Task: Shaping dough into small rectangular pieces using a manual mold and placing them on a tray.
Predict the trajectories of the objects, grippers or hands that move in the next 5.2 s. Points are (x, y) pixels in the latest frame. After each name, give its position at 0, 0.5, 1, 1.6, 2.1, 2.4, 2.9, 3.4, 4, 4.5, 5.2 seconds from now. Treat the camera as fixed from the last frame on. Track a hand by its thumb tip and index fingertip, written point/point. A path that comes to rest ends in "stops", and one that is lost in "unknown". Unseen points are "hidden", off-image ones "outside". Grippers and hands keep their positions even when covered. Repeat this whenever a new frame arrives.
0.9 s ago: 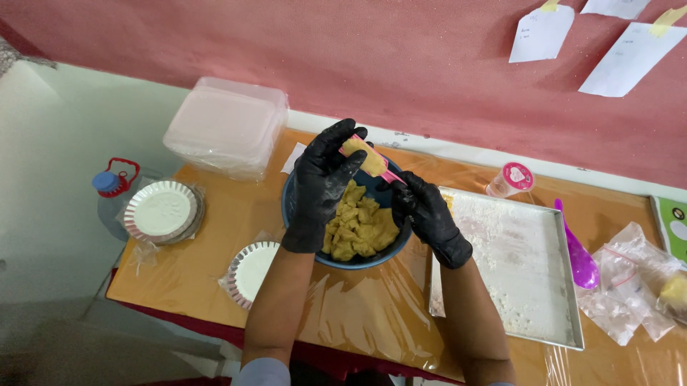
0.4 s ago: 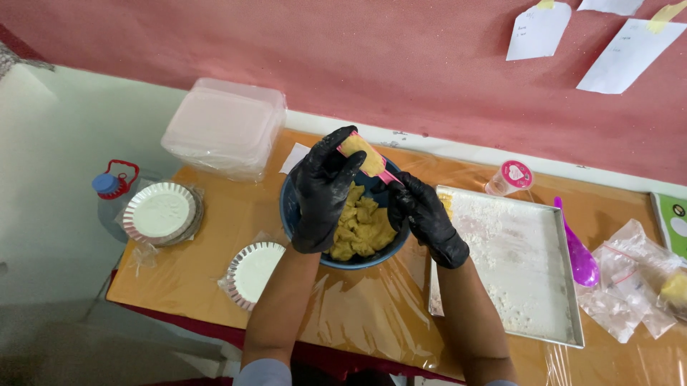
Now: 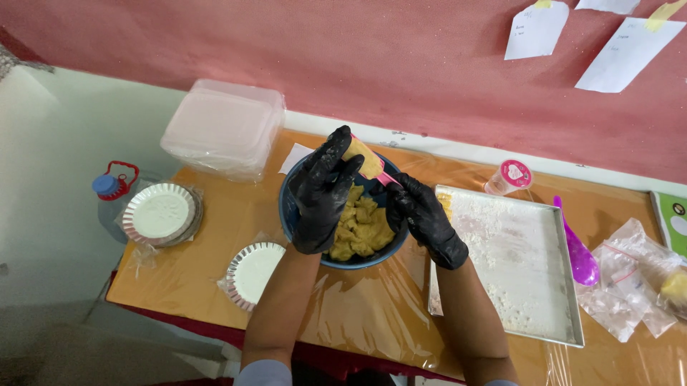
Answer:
pink plastic mold filled with dough: (367, 161) (367, 162) (365, 160) (362, 162) (361, 162) (360, 161) (357, 167) (364, 150) (367, 147) (364, 149) (355, 154)
left hand: (364, 154)/(344, 136) (361, 154)/(348, 141) (339, 145)/(342, 132) (344, 144)/(346, 140) (354, 151)/(349, 137) (356, 149)/(349, 139) (341, 149)/(347, 140) (390, 171)/(374, 146) (378, 157)/(375, 162) (385, 165)/(378, 157) (373, 162)/(370, 157)
right hand: (393, 196)/(390, 175) (389, 195)/(387, 172) (392, 193)/(389, 174) (385, 195)/(380, 176) (387, 195)/(382, 175) (387, 193)/(382, 176) (382, 197)/(377, 178) (392, 189)/(384, 172) (392, 187)/(387, 169) (387, 189)/(382, 169) (384, 189)/(375, 173)

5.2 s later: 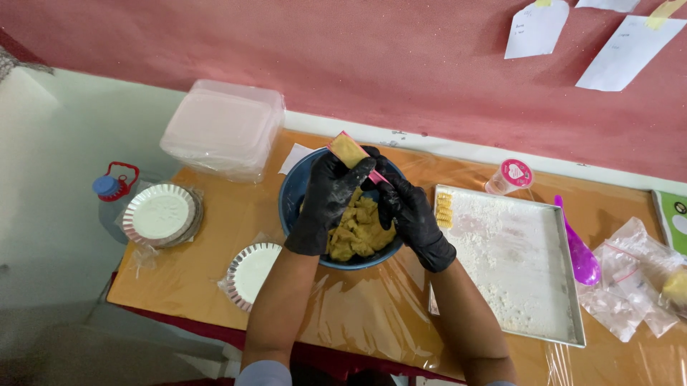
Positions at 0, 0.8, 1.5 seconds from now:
pink plastic mold filled with dough: (353, 154) (361, 148) (384, 147)
left hand: (371, 161)/(369, 157) (386, 165)/(336, 114) (370, 183)/(379, 166)
right hand: (383, 189)/(374, 173) (387, 189)/(378, 171) (367, 197)/(364, 167)

